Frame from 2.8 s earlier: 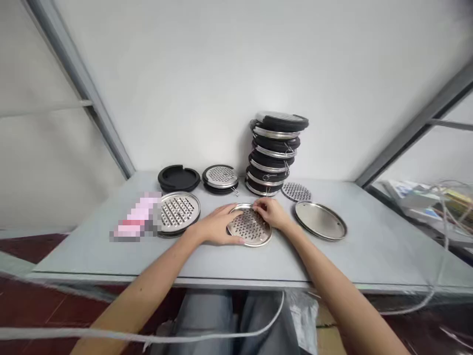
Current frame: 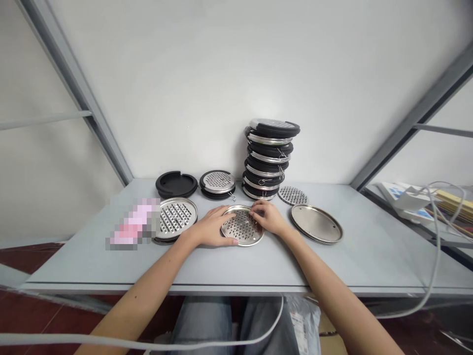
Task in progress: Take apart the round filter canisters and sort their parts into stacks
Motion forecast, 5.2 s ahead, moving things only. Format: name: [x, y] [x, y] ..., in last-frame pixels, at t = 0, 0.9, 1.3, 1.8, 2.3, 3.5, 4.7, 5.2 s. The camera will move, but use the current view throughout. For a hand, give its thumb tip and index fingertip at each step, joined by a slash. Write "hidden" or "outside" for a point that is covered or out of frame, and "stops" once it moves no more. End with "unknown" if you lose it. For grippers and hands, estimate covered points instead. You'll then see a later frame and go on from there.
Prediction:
perforated steel disc: [242, 226] [242, 225] [243, 224] [245, 222] [246, 209] [240, 220] [291, 194] [293, 194]
left hand: [237, 245]/[236, 214] [238, 246]/[237, 206] [238, 246]/[236, 207] [237, 245]/[236, 205] [238, 239]/[232, 195] [241, 244]/[235, 193] [235, 224]/[232, 192] [234, 225]/[233, 195]
right hand: [251, 212]/[249, 214] [252, 211]/[250, 214] [252, 210]/[252, 213] [254, 208]/[255, 200] [261, 199]/[262, 194] [244, 248]/[238, 202] [278, 193]/[299, 185] [285, 201]/[304, 192]

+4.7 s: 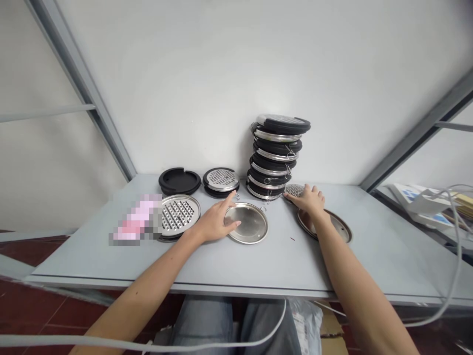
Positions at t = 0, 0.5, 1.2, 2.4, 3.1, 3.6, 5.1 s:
round steel tray: [246, 223] [246, 224] [246, 223] [244, 223] [246, 212] [248, 213] [327, 226]
left hand: [239, 223]/[236, 191] [238, 225]/[238, 194] [237, 223]/[241, 202] [236, 248]/[240, 210] [238, 214]/[239, 209] [238, 217]/[241, 212] [232, 212]/[237, 202]
right hand: [284, 192]/[306, 185] [291, 201]/[311, 192] [293, 195]/[315, 192] [260, 218]/[255, 211] [260, 222]/[255, 212] [260, 218]/[256, 211] [311, 219]/[321, 206]

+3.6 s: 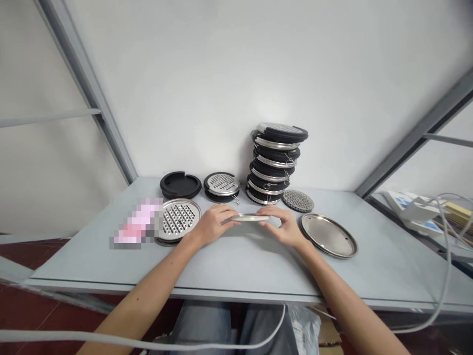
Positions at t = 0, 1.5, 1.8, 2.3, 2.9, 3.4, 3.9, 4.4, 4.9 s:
round steel tray: [249, 218] [324, 232] [327, 232] [316, 232] stops
round steel tray: [328, 235] [328, 235] [326, 236] [316, 236] hidden hidden hidden hidden hidden
left hand: [239, 222]/[241, 217] [232, 216]/[237, 207] [232, 215]/[236, 203] [232, 217]/[236, 203] [233, 219]/[238, 214] [234, 216]/[238, 215] [224, 202]/[228, 187] [220, 198]/[226, 192] [220, 197]/[224, 189]
right hand: [260, 222]/[256, 216] [309, 225]/[318, 212] [302, 227]/[311, 216] [295, 238]/[301, 216] [266, 210]/[258, 206] [257, 208]/[252, 206] [254, 211]/[248, 210] [251, 213]/[245, 212] [250, 214]/[244, 213]

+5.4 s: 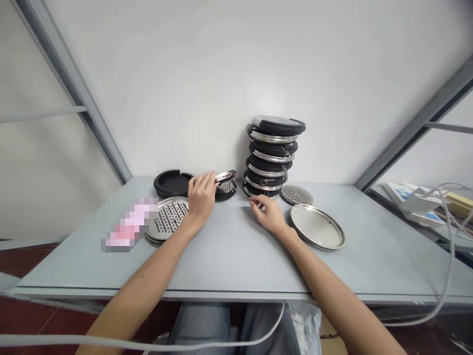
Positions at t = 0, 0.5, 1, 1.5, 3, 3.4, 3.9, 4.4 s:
steel canister with perforated lid: [220, 177] [242, 202] [240, 221] [239, 225] [238, 215] [238, 215] [239, 216] [243, 209]
black notched round cover: [218, 180] [238, 206] [235, 222] [234, 227] [233, 219] [234, 219] [234, 219] [231, 213]
left hand: [217, 183]/[218, 173] [242, 217]/[247, 207] [247, 250]/[252, 224] [234, 257]/[240, 209] [239, 233]/[234, 203] [239, 231]/[236, 204] [236, 229]/[235, 204] [221, 213]/[223, 199]
right hand: [252, 203]/[248, 202] [262, 189]/[249, 189] [251, 210]/[243, 198] [248, 215]/[238, 202] [244, 237]/[236, 215] [246, 237]/[238, 215] [247, 234]/[239, 214] [261, 215]/[251, 207]

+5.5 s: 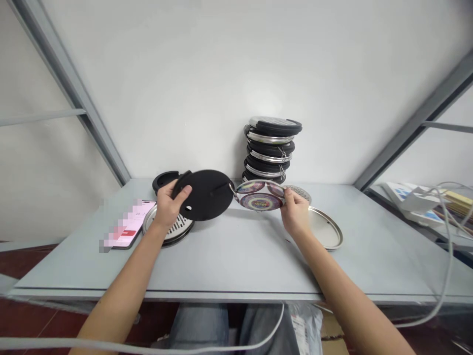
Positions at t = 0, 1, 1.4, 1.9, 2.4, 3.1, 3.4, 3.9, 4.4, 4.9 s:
steel canister with perforated lid: [260, 195] [233, 222] stops
black notched round cover: [204, 195] [223, 204] [232, 210] [241, 194] [232, 211] [225, 187] [184, 178] [179, 182] [176, 182] [176, 180]
left hand: [189, 185]/[190, 185] [219, 212]/[224, 207] [227, 220]/[227, 199] [217, 204]/[219, 192] [223, 216]/[233, 206] [206, 201]/[205, 188] [172, 190]/[173, 183] [165, 185]/[162, 181] stops
right hand: [285, 191]/[273, 195] [249, 214]/[250, 201] [258, 212]/[251, 209] [258, 205]/[258, 202] [248, 220]/[243, 203] [244, 198]/[239, 188] [198, 181]/[194, 174] [206, 185]/[197, 181] [196, 187]/[191, 185] [192, 189]/[187, 182]

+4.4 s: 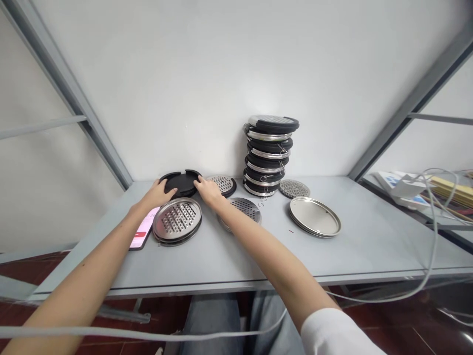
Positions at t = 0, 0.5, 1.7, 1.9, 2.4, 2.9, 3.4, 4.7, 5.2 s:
left hand: [176, 188]/[168, 181] [173, 188]/[167, 180] [179, 181]/[177, 174] [220, 190]/[223, 186] [238, 238]/[237, 199] [240, 238]/[237, 202] [243, 229]/[239, 204] stops
right hand: [201, 186]/[195, 185] [197, 188]/[191, 182] [210, 184]/[206, 175] [242, 190]/[235, 190] [246, 214]/[243, 198] [248, 228]/[243, 201] [250, 233]/[241, 202] [247, 229]/[240, 203] [255, 226]/[244, 201]

